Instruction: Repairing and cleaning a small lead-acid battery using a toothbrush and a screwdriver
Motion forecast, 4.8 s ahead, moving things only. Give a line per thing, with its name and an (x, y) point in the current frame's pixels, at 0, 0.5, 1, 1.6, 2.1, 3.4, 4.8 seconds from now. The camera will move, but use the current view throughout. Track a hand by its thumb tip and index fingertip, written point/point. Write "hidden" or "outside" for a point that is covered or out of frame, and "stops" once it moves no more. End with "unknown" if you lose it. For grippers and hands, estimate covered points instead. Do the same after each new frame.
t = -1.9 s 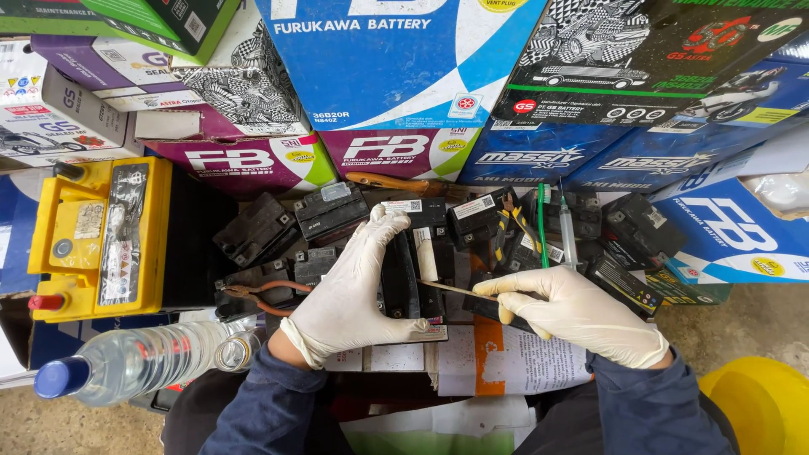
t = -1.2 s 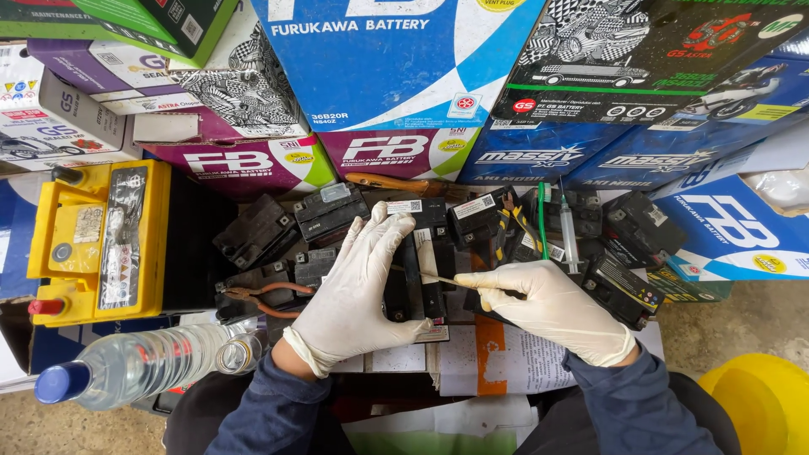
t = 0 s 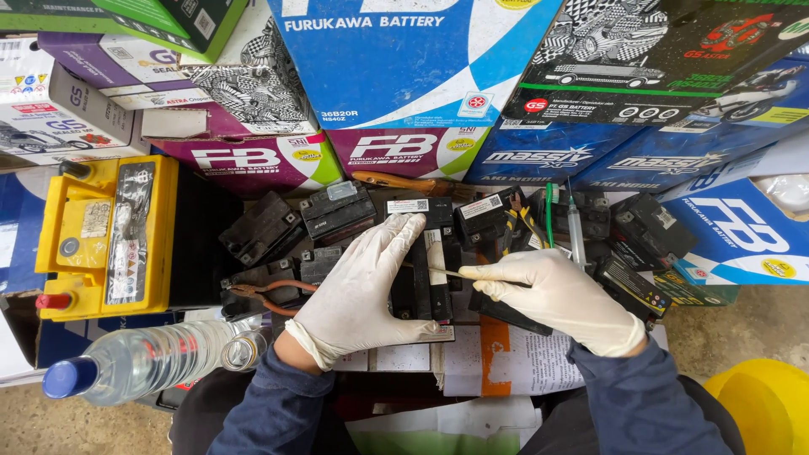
screwdriver with black and orange handle: (470, 277) (469, 278) (466, 279) (467, 273) (453, 268) (449, 270) (441, 284)
left hand: (441, 334)/(422, 218) (441, 333)/(420, 214) (425, 290)/(426, 219) (408, 259)/(408, 211) (405, 254)/(398, 214) (405, 272)/(416, 238) (401, 263)/(430, 241)
right hand: (487, 290)/(461, 273) (481, 286)/(458, 278) (484, 292)/(461, 273) (489, 286)/(465, 271) (435, 320)/(442, 296) (428, 311)/(434, 292) (426, 315)/(457, 318)

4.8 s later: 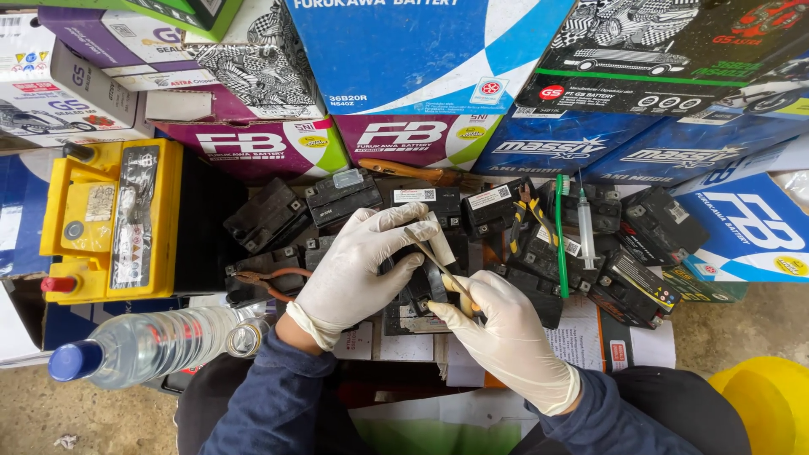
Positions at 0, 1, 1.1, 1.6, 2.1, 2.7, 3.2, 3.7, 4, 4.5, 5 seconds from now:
screwdriver with black and orange handle: (450, 276) (460, 269) (460, 269) (454, 270) (447, 274) (465, 261) (468, 246) (470, 235) (507, 272) (499, 296) (498, 300)
left hand: (410, 253)/(440, 231) (414, 256)/(426, 230) (414, 255)/(426, 229) (415, 252)/(424, 228) (415, 268)/(436, 222) (428, 310)/(441, 215) (445, 328)/(441, 223) (450, 329)/(441, 219) (451, 328)/(438, 213) (442, 326)/(437, 212) (431, 317)/(428, 210)
right hand: (434, 306)/(465, 310) (446, 307)/(474, 316) (446, 306)/(482, 319) (435, 302)/(455, 304) (429, 316)/(467, 325) (456, 292)/(473, 303) (444, 292)/(440, 261) (489, 263)/(468, 232) (527, 286)/(496, 264) (524, 307)/(486, 289) (524, 315)/(489, 293)

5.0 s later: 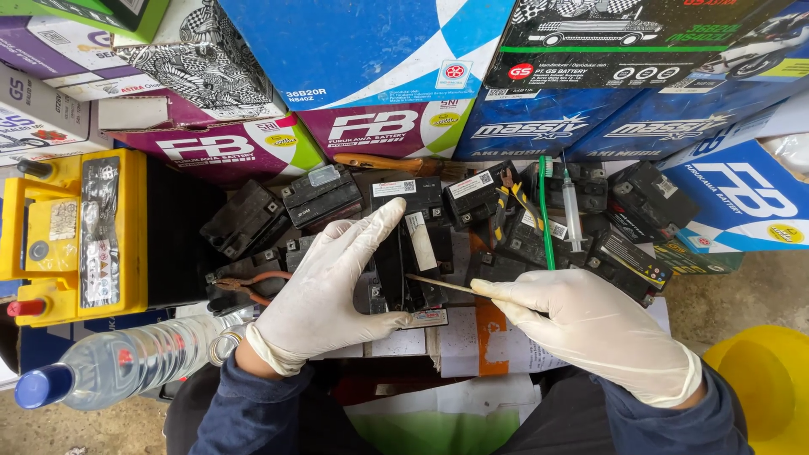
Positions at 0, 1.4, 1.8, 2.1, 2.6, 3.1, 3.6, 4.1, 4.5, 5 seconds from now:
screwdriver with black and orange handle: (480, 292) (507, 261) (481, 239) (453, 243) (437, 272) (433, 272) (433, 266) (402, 296) (403, 302) (479, 212)
left hand: (410, 315)/(397, 206) (423, 305)/(414, 248) (407, 274)/(397, 209) (379, 252)/(373, 193) (377, 243)/(387, 206) (390, 293)/(379, 204) (389, 291)/(379, 203) (368, 246)/(378, 194) (388, 251)/(384, 196) (389, 254)/(405, 223)
right hand: (506, 305)/(471, 285) (530, 274)/(496, 259) (498, 254)/(476, 234) (444, 273)/(438, 242) (408, 303)/(416, 264) (409, 309)/(415, 262) (408, 307)/(420, 284) (393, 309)/(391, 272) (399, 311)/(389, 272) (485, 234)/(476, 205)

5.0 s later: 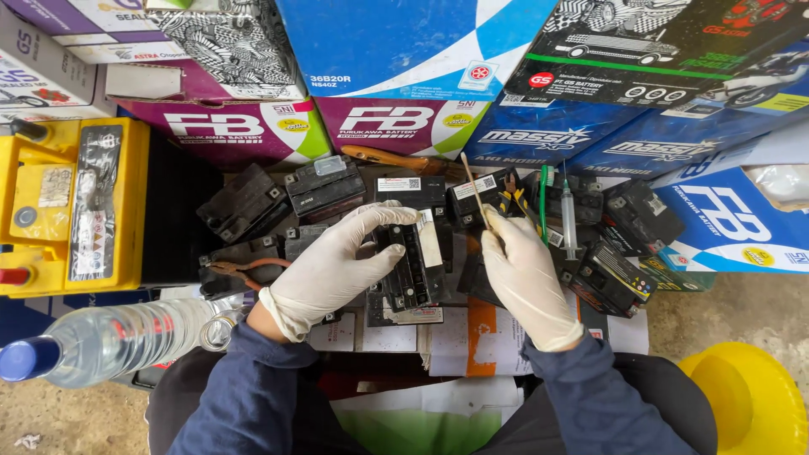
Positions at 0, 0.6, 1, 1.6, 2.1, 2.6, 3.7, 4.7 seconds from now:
screwdriver with black and orange handle: (484, 215) (446, 212) (455, 218) (463, 221) (481, 229) (463, 208) (479, 216) (530, 205)
small black battery with white label: (412, 259) (413, 257) (417, 261) (419, 267) (419, 263) (412, 254) (416, 244) (413, 241)
left hand: (399, 248)/(417, 219) (406, 242)/(391, 197) (416, 246)/(399, 177) (458, 341)/(368, 235) (413, 315)/(395, 213) (396, 296)/(395, 193) (401, 276)/(402, 199) (417, 271)/(409, 187)
right hand: (489, 237)/(481, 208) (424, 242)/(431, 183) (421, 251)/(429, 212) (431, 245)/(434, 223) (449, 245)/(455, 228) (444, 221)/(431, 212) (452, 219)/(443, 211) (527, 228)/(522, 179)

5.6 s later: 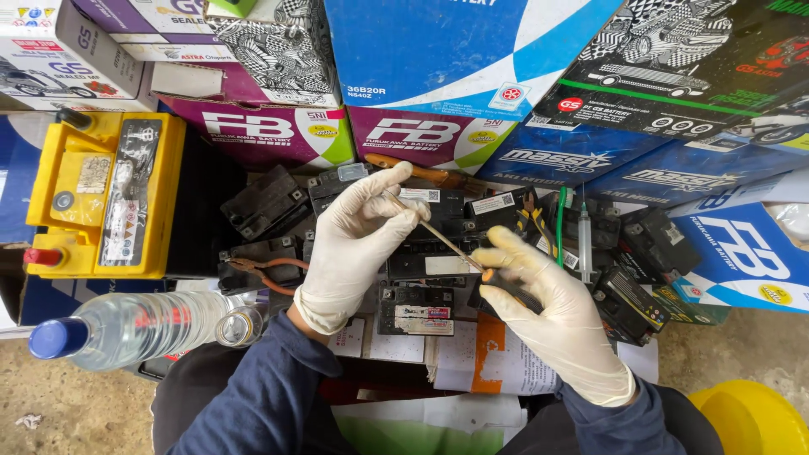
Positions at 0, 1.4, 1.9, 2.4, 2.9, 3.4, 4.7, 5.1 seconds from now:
screwdriver with black and orange handle: (478, 265) (597, 248) (571, 249) (575, 253) (588, 230) (587, 256) (586, 230) (599, 234)
small black battery with white label: (432, 254) (438, 246) (438, 248) (438, 246) (436, 248) (436, 247) (450, 246) (450, 246)
left hand: (412, 213)/(402, 164) (431, 226)/(440, 197) (433, 226)/(444, 200) (433, 226)/(444, 204) (433, 226)/(444, 207) (432, 229)/(443, 209) (478, 254)/(473, 247) (482, 255)/(475, 247)
right hand: (489, 295)/(497, 232) (661, 248)/(702, 201) (616, 261)/(676, 203) (620, 263)/(693, 207) (652, 213)/(690, 168) (647, 265)/(719, 209) (653, 213)/(659, 191) (673, 219)/(701, 182)

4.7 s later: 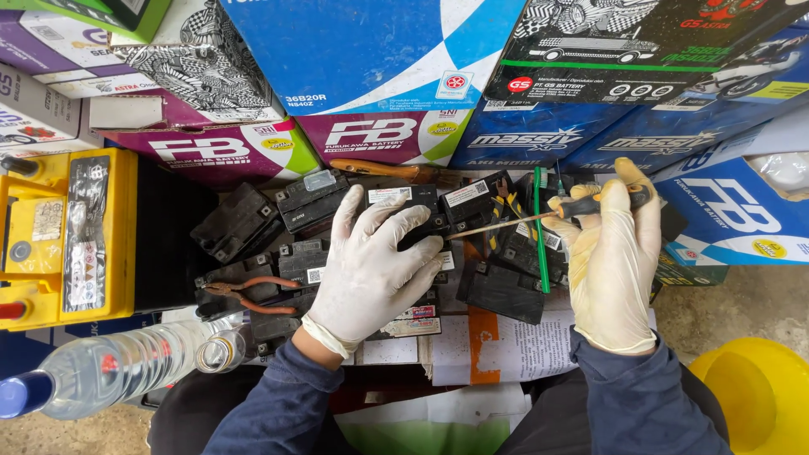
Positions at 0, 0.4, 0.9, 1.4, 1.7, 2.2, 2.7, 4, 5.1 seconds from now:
screwdriver with black and orange handle: (554, 214) (562, 218) (558, 234) (559, 217) (564, 223) (558, 221) (558, 220) (541, 216) (530, 224)
left hand: (442, 254)/(436, 247) (446, 254)/(439, 247) (447, 259)/(438, 254) (442, 261)/(438, 248) (441, 264)/(439, 251) (442, 263)/(440, 246) (441, 266)/(439, 250) (439, 262)/(439, 246) (436, 272)/(432, 283)
right hand: (617, 188)/(622, 163) (632, 194)/(658, 152) (610, 234)/(674, 170) (627, 201)/(662, 149) (631, 215)/(674, 156) (626, 206)/(661, 155) (626, 203)/(662, 155) (604, 187)/(595, 174) (591, 187)/(575, 171)

